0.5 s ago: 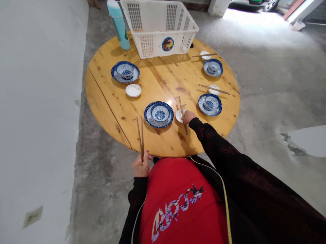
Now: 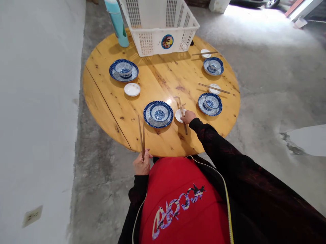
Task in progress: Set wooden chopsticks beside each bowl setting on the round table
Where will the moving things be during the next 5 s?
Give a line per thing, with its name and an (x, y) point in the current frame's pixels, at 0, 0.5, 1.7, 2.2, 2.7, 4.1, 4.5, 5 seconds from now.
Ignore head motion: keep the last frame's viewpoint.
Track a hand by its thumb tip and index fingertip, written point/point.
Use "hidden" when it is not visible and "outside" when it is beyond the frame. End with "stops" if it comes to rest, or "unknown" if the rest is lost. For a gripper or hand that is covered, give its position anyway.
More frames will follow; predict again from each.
pair of wooden chopsticks: (142, 138) (142, 138) (144, 137) (149, 135) (149, 132) (155, 138) (158, 133) (174, 122)
left hand: (147, 151)/(151, 157) (147, 151)/(151, 157) (148, 150)/(152, 154) (151, 149)/(155, 152) (154, 145)/(158, 146) (161, 153)/(167, 160) (162, 150)/(168, 154) (170, 146)/(171, 151)
right hand: (182, 119)/(184, 118) (182, 114)/(185, 115) (181, 114)/(184, 116) (182, 116)/(183, 116) (178, 114)/(181, 118) (155, 134)/(153, 138) (158, 129)/(156, 133) (176, 119)/(172, 123)

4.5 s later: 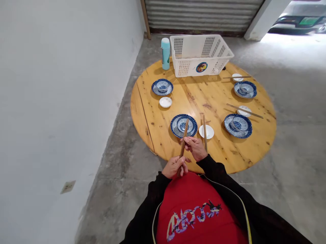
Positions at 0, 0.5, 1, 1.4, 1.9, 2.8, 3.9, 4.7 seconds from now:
pair of wooden chopsticks: (184, 141) (200, 135) (182, 138) (156, 133) (129, 130) (154, 106) (166, 100) (165, 103)
left hand: (186, 157)/(189, 163) (193, 155)/(192, 162) (176, 161)/(177, 165) (147, 156)/(149, 158) (117, 149)/(122, 151) (136, 116)/(139, 116) (136, 94)/(140, 96) (137, 95)/(140, 97)
right hand: (185, 137)/(182, 141) (202, 132)/(197, 135) (180, 145)/(180, 150) (148, 140)/(150, 147) (116, 134)/(119, 140) (145, 104)/(144, 110) (162, 101)/(163, 105) (162, 104)/(165, 107)

